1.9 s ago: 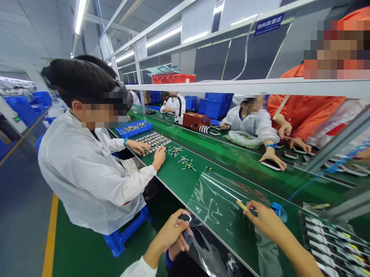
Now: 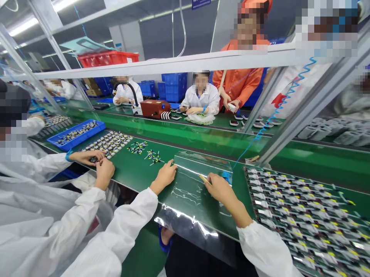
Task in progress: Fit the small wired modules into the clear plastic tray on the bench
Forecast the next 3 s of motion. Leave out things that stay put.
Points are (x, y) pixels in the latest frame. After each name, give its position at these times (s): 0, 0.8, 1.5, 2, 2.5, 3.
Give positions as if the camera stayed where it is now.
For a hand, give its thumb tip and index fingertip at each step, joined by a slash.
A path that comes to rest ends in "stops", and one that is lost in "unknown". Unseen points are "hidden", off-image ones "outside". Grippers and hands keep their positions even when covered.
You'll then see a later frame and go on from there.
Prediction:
clear plastic bag: (197, 196) (197, 198) (194, 204) (207, 189) (209, 183) (212, 182)
small yellow strip: (203, 178) (205, 181) (205, 171) (222, 163) (208, 175) (182, 169)
left hand: (174, 171)/(177, 168) (176, 172)/(181, 172) (184, 171)/(188, 159) (191, 147)/(190, 148) (188, 144)/(190, 141) (185, 179)/(186, 180)
right hand: (207, 181)/(208, 182) (210, 182)/(209, 182) (210, 172)/(208, 172) (224, 166)/(224, 165) (209, 176)/(209, 176) (180, 173)/(182, 176)

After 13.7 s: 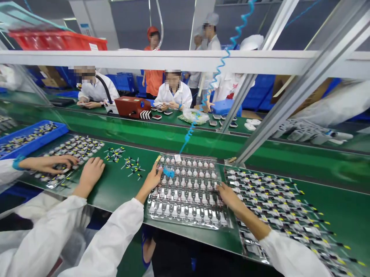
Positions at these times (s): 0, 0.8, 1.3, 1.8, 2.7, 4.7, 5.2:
left hand: (163, 168)/(158, 161) (158, 169)/(158, 163) (161, 172)/(163, 165) (216, 208)/(210, 197) outside/(280, 256) (139, 173)/(139, 170) (159, 160)/(161, 159)

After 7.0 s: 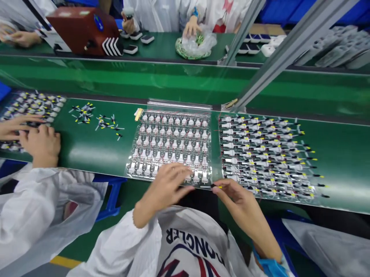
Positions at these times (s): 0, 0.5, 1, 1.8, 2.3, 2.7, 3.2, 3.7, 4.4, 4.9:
clear plastic tray of white modules: (172, 146) (172, 146) (169, 149) (172, 149) (168, 152) (163, 150) (163, 157) (171, 154) (173, 151) (174, 149)
small black module with yellow tab: (217, 187) (203, 197) (196, 193) (210, 178) hidden hidden hidden hidden (229, 190) (220, 191)
left hand: (190, 184)/(190, 173) (140, 117)/(145, 115) (174, 112)/(171, 116) (167, 111)/(163, 114) (149, 116)/(147, 120) (135, 123)/(134, 125) (128, 138)/(131, 142) (134, 139)/(137, 144) (187, 191)/(200, 188) (203, 194)/(203, 189)
right hand: (215, 189)/(214, 187) (206, 196)/(202, 195) (200, 195)/(195, 190) (214, 178)/(210, 178) (211, 152)/(208, 149) (205, 139)/(202, 138) (202, 144)/(202, 147) (206, 154)/(205, 158) (230, 192)/(228, 189) (220, 194)/(215, 187)

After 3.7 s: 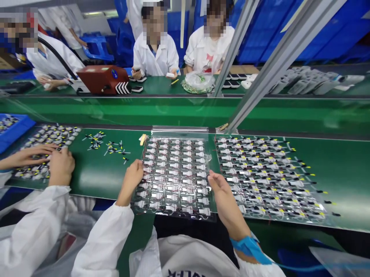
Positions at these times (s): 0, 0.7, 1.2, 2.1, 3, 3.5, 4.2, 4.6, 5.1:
small black module with yellow tab: hidden (235, 209) (227, 212) (222, 213) (223, 217) (222, 216) (222, 215) (221, 215) (220, 213)
left hand: (140, 162)/(143, 166) (194, 213)/(206, 210) (210, 217)/(210, 211) (216, 216)/(217, 210) stops
right hand: (207, 174)/(207, 178) (236, 211)/(235, 209) (227, 214)/(222, 208) (220, 213)/(216, 211) (220, 216)/(217, 215) (220, 215)/(217, 215) (219, 214)/(216, 213) stops

